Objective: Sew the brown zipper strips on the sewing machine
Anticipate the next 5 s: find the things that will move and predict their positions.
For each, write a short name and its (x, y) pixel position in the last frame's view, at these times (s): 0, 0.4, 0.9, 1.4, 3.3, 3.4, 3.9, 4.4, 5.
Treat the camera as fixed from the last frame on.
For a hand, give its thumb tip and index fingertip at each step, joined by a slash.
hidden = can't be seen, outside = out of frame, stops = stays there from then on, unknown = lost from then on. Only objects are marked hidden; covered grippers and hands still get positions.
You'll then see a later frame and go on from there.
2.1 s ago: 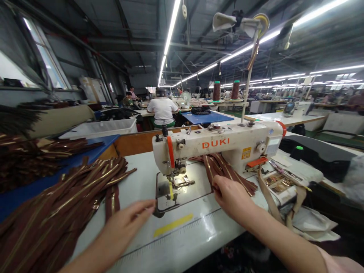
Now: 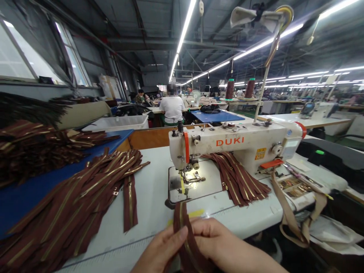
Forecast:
brown zipper strip with gold teeth: (188, 246) (174, 206) (181, 196) (182, 198) (184, 192) (184, 191) (185, 192) (184, 192) (184, 185)
left hand: (186, 223)/(199, 232) (171, 178)/(171, 187) (177, 189)/(180, 183) (182, 200)/(185, 189) (185, 194)/(186, 186) (186, 193)/(186, 185) (187, 195)/(186, 186) (187, 195)/(187, 186) (187, 210)/(191, 202)
right hand: (186, 238)/(183, 258) (178, 216)/(182, 228) (186, 199)/(186, 201) (188, 197)/(184, 197) unknown

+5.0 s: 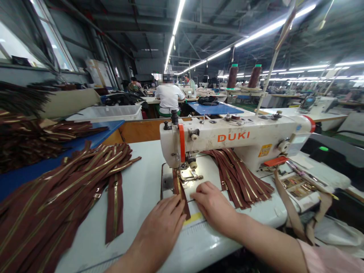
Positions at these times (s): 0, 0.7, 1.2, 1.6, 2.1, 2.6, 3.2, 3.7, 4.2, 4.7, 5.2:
brown zipper strip with gold teeth: (179, 186) (179, 190) (180, 190) (179, 188) (179, 189) (179, 188) (178, 174) (177, 171) (177, 170) (170, 185) (166, 182)
left hand: (183, 215)/(187, 204) (181, 231)/(192, 221) (182, 228)/(194, 214) (182, 230)/(193, 215) (183, 234)/(191, 215) (182, 232)/(190, 214) (182, 205)/(186, 195) (179, 196)/(181, 185) (177, 187)/(180, 183) (165, 212)/(172, 212) (166, 207)/(172, 209)
right hand: (196, 196)/(192, 200) (194, 220)/(189, 224) (195, 226)/(189, 225) (189, 196)/(186, 199) (185, 199)/(184, 200) (185, 197)/(187, 200) (183, 190)/(185, 191) (184, 188)/(184, 190) (186, 187)/(188, 191) (187, 188)/(187, 194) (189, 204)/(185, 205)

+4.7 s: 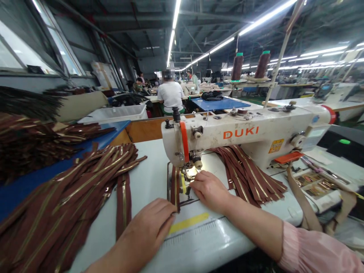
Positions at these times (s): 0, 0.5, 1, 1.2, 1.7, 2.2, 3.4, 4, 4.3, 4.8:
brown zipper strip with gold teeth: (175, 184) (171, 181) (140, 231) (135, 237) (130, 236) (130, 239) (131, 239) (194, 245) (190, 236) (189, 233)
left hand: (171, 211)/(178, 211) (172, 206)/(178, 208) (115, 250)/(139, 218) unknown
right hand: (192, 187)/(193, 192) (195, 204)/(191, 204) (196, 194)/(201, 196) (173, 197)/(181, 200) (180, 194)/(179, 197) (187, 191)/(185, 195) (188, 187)/(188, 190) (187, 188)/(188, 190) (187, 187)/(188, 190) (190, 182)/(188, 185)

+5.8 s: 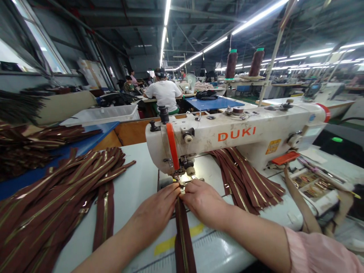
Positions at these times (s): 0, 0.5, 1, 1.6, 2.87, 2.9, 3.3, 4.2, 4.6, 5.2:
brown zipper strip with gold teeth: (183, 241) (184, 244) (184, 243) (187, 252) (191, 256) (191, 256) (189, 252) (188, 252) (189, 252) (186, 240)
left hand: (172, 201)/(181, 191) (173, 201)/(183, 193) (174, 200)/(184, 196) (178, 233)/(188, 218) (190, 264)/(203, 253) (190, 264)/(203, 252) (179, 238)/(192, 232) (179, 236)/(193, 229) (177, 236)/(191, 225) (176, 228)/(189, 215)
right hand: (182, 201)/(184, 203) (183, 201)/(185, 204) (184, 199)/(186, 202) (190, 208)/(187, 213) (193, 237)/(192, 237) (193, 237)/(192, 237) (193, 241)/(191, 238) (196, 239)/(195, 239) (195, 241)/(194, 237) (191, 229)/(192, 228)

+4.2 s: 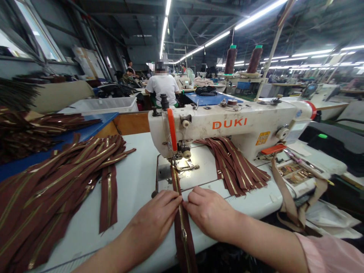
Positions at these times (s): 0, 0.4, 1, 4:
brown zipper strip with gold teeth: (182, 221) (182, 221) (180, 213) hidden
left hand: (174, 208)/(187, 204) (173, 208)/(185, 201) (172, 203)/(184, 194) (152, 189)/(153, 181)
right hand: (189, 212)/(189, 213) (188, 214)/(187, 211) (185, 204)/(186, 204) (241, 149)/(242, 151)

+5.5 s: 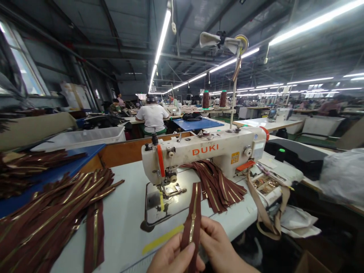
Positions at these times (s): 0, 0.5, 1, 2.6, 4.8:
brown zipper strip with gold teeth: (192, 231) (205, 242) (129, 242) (163, 224) (164, 207)
right hand: (192, 226)/(188, 240) (199, 204)/(197, 219) (152, 255)/outside (168, 220)/(166, 223) (163, 188)/(163, 187)

